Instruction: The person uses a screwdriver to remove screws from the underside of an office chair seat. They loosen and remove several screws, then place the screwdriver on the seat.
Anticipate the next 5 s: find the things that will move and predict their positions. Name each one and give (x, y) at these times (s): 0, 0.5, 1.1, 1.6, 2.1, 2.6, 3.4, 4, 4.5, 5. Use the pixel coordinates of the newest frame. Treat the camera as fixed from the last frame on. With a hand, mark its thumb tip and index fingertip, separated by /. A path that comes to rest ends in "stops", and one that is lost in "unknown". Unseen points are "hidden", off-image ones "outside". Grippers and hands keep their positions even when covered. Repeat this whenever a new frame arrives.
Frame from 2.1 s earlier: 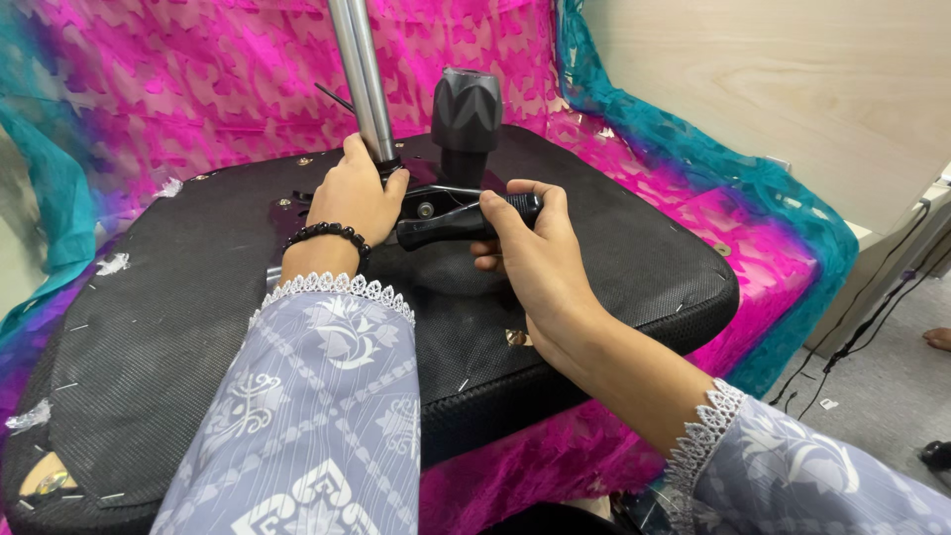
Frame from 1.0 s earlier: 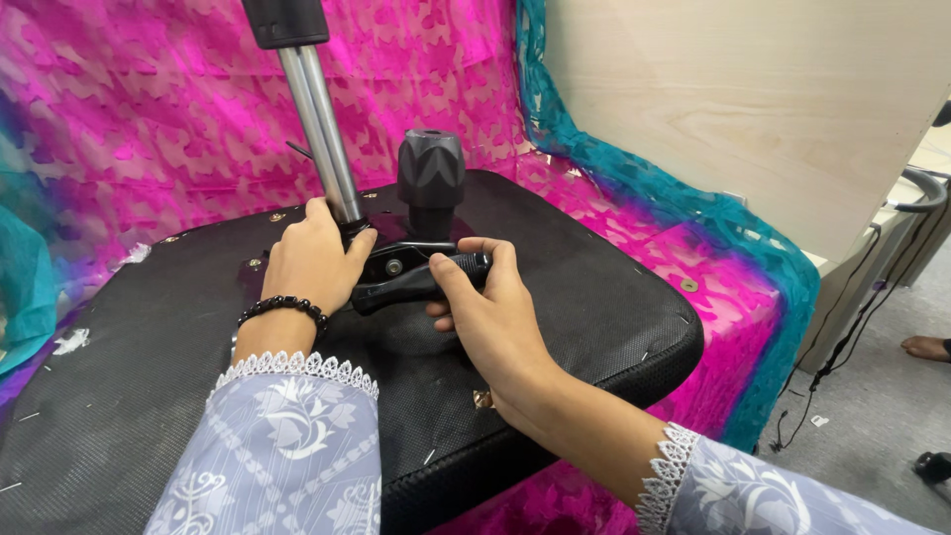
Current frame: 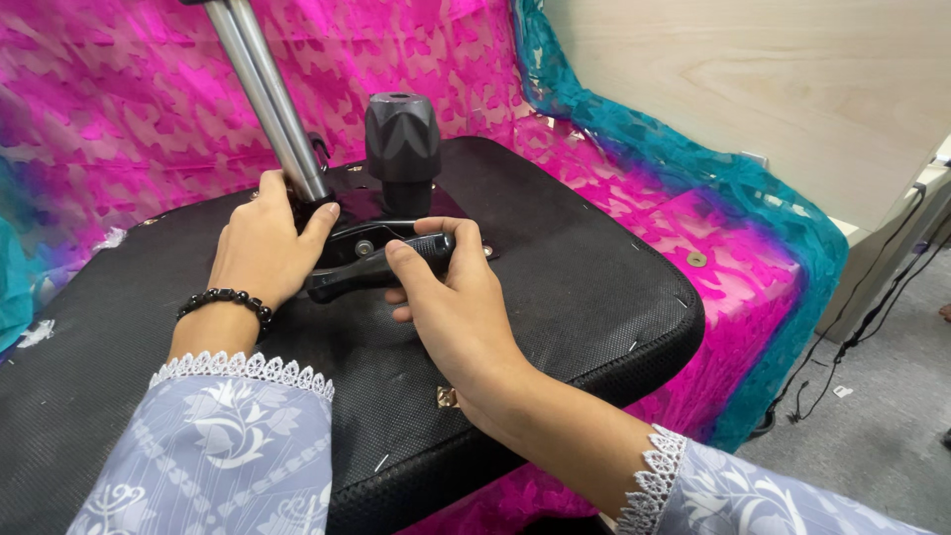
black-handled screwdriver: (342, 279) (337, 281) (345, 275) (335, 292) (341, 281) (357, 285) (347, 312) stops
left hand: (330, 208)/(292, 188) (331, 204)/(290, 173) (323, 180)/(289, 160) (307, 186)/(271, 159) (325, 188)/(291, 183) (334, 186)/(306, 190) (347, 249)/(320, 218) (379, 396)/(330, 322) outside outside
right hand: (394, 247)/(409, 236) (389, 247)/(405, 237) (388, 223)/(406, 218) (366, 255)/(387, 241) (382, 271)/(396, 257) (393, 264)/(401, 250) (400, 348)/(388, 309) (465, 401)/(471, 380) outside/(473, 527) (540, 473)/(537, 454)

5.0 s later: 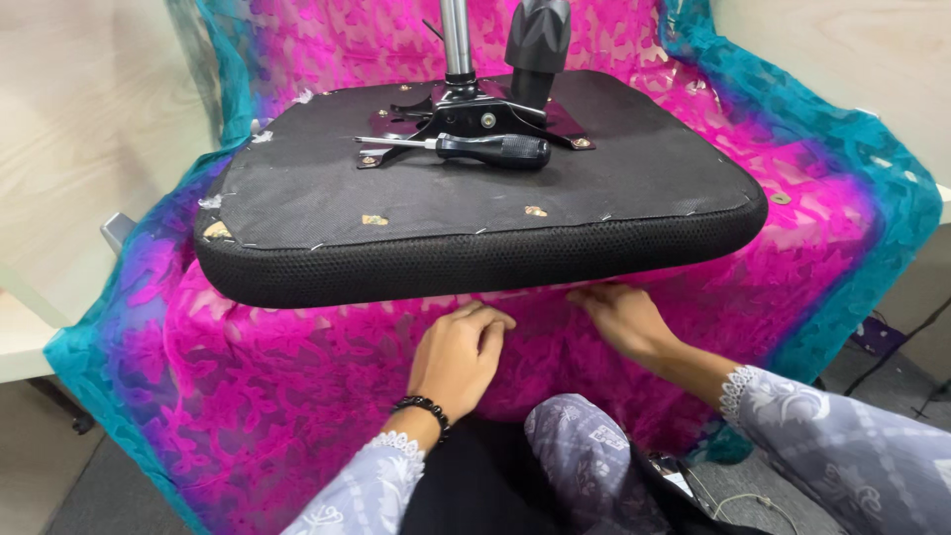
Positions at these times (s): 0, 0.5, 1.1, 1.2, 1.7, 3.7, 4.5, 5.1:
black-handled screwdriver: (461, 147) (461, 147) (461, 147) (461, 147) (461, 147) (451, 174) (452, 174) (445, 160)
left hand: (494, 327)/(501, 321) (374, 311)/(412, 275) (366, 304)/(400, 287) (365, 302)/(395, 293) (366, 304)/(400, 273) unknown
right hand: (584, 298)/(583, 297) (631, 271)/(584, 245) (624, 252)/(581, 242) (621, 241)/(582, 234) (610, 231)/(586, 226) (510, 180)/(489, 139) (498, 186)/(471, 147) (476, 183)/(472, 147)

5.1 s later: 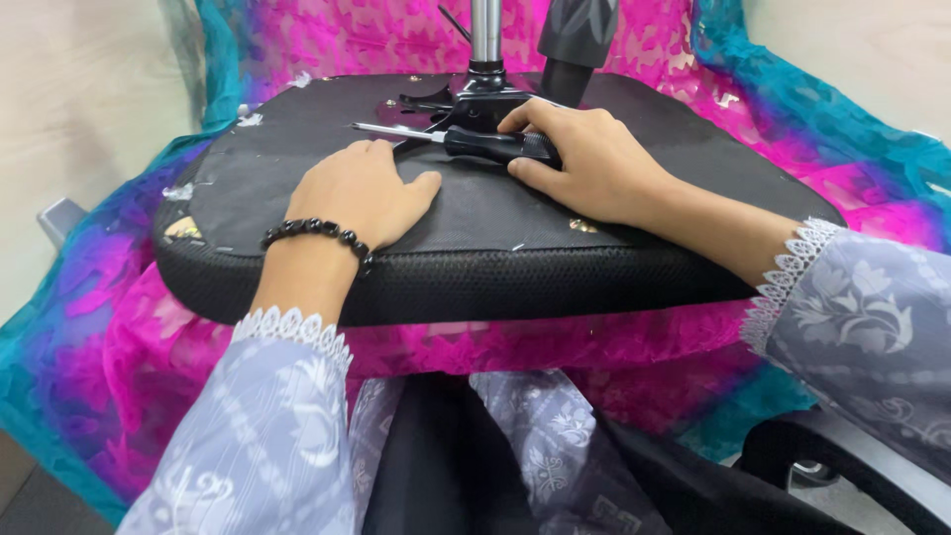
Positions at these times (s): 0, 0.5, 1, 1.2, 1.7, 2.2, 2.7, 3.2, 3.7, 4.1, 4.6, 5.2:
black-handled screwdriver: (468, 143) (464, 134) (550, 83) (554, 86) stops
left hand: (430, 176)/(379, 154) (428, 187)/(375, 152) (424, 187)/(378, 157) (424, 185)/(375, 160) (426, 185)/(378, 163) (427, 186)/(380, 162) (428, 187)/(380, 161) (438, 195)/(391, 164) (438, 191)/(388, 189) (438, 191)/(394, 185) (436, 191)/(395, 184) (437, 191)/(396, 170)
right hand: (515, 168)/(510, 125) (517, 162)/(527, 90) (618, 32)/(642, 9) (626, 33)/(659, 1) (626, 35)/(657, 7) (628, 33)/(656, 9) (628, 36)/(655, 12) (628, 38)/(654, 19) (627, 37)/(653, 24) stops

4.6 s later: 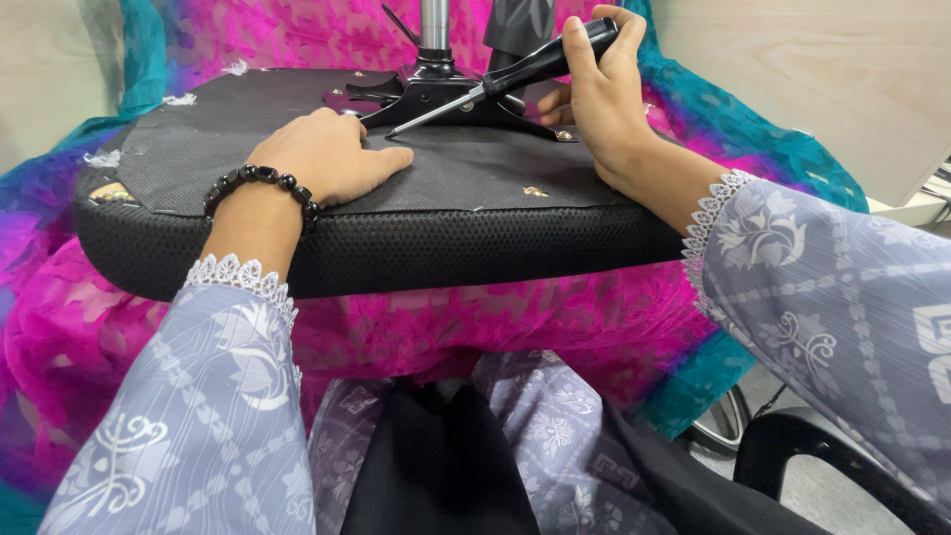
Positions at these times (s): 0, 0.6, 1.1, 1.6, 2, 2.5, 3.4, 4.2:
black-handled screwdriver: (511, 77) (511, 77) (511, 76) (510, 76) (509, 72) (450, 95) outside (510, 3)
left hand: (404, 157)/(359, 155) (405, 157)/(359, 142) (404, 157)/(360, 140) (406, 157)/(349, 154) (403, 158)/(357, 140) (403, 157)/(354, 142) (403, 158)/(353, 129) (404, 159)/(353, 127)
right hand: (572, 25)/(592, 21) (573, 25)/(592, 20) (573, 23)/(592, 19) (571, 25)/(590, 19) (571, 15)/(589, 12) (491, 99)/(523, 41) (515, 54)/(545, 68) (502, 68)/(534, 69)

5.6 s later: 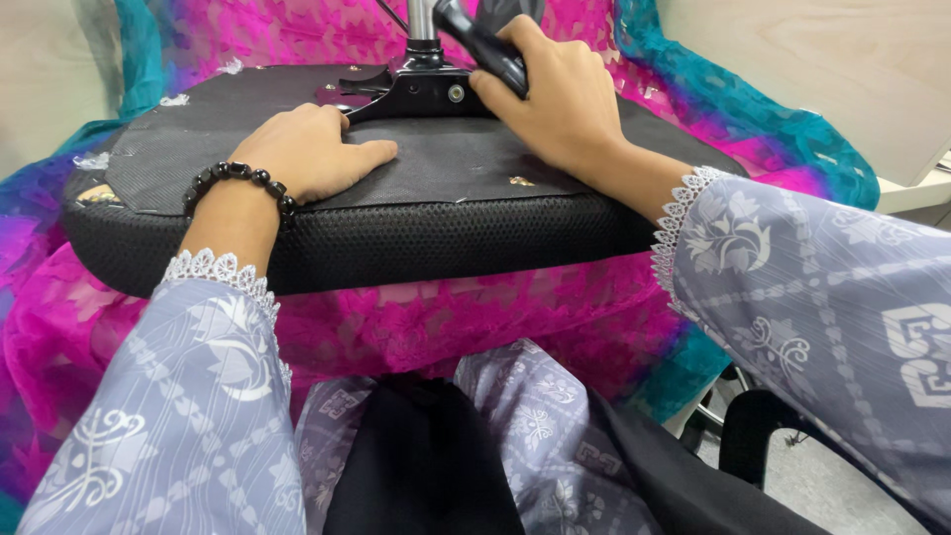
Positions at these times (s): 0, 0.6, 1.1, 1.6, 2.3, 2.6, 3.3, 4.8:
black-handled screwdriver: (461, 27) (445, 39) (444, 51) (483, 1) (572, 0) (484, 11) (470, 44) outside
left hand: (390, 152)/(341, 133) (392, 152)/(345, 130) (393, 150)/(344, 129) (397, 144)/(326, 85) (377, 72)/(281, 22) (373, 99)/(269, 23) (231, 86)/(204, 37) (313, 31)/(331, 16)
right hand: (477, 76)/(506, 45) (471, 92)/(501, 57) (472, 99)/(498, 64) (493, 56)/(526, 33) (550, 7)/outside (502, 60)/(529, 26) outside outside

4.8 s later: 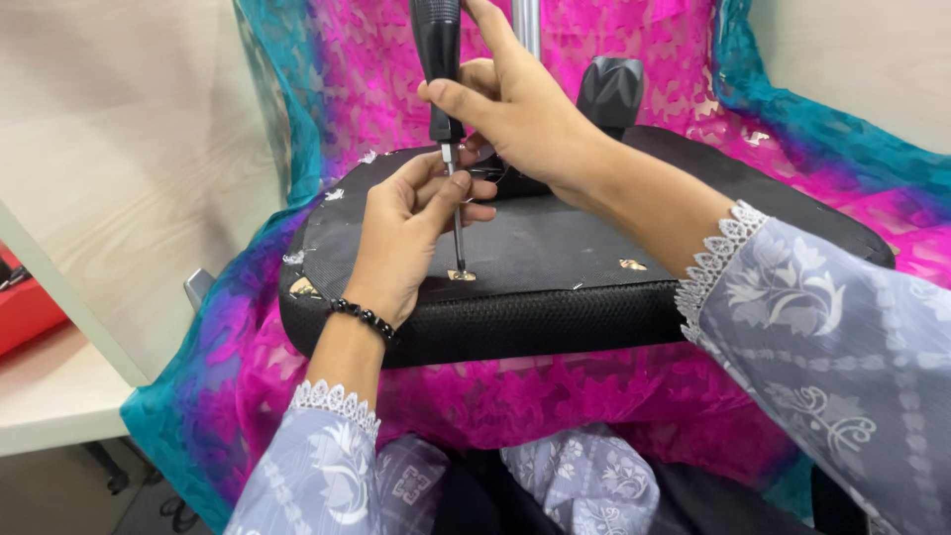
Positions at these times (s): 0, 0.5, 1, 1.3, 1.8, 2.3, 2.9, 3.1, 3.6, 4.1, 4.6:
black-handled screwdriver: (446, 119) (425, 136) (438, 133) (421, 139) (420, 138) (435, 134) (429, 128) stops
left hand: (470, 170)/(479, 151) (449, 200)/(440, 187) (452, 204)/(440, 202) (449, 200)/(436, 209) (445, 197)/(433, 209) (456, 197)/(446, 196) (454, 197)/(438, 191) (456, 195)/(435, 190) (457, 198)/(435, 184) stops
right hand: (441, 87)/(456, 0) (417, 106)/(408, 63) (436, 107)/(426, 104) (500, 248)/(513, 212) (542, 291)/(553, 266) (541, 287)/(552, 264) (432, 145)/(427, 126) (426, 155)/(424, 132) (431, 155)/(413, 140) (424, 167)/(428, 149) (428, 164)/(409, 157)

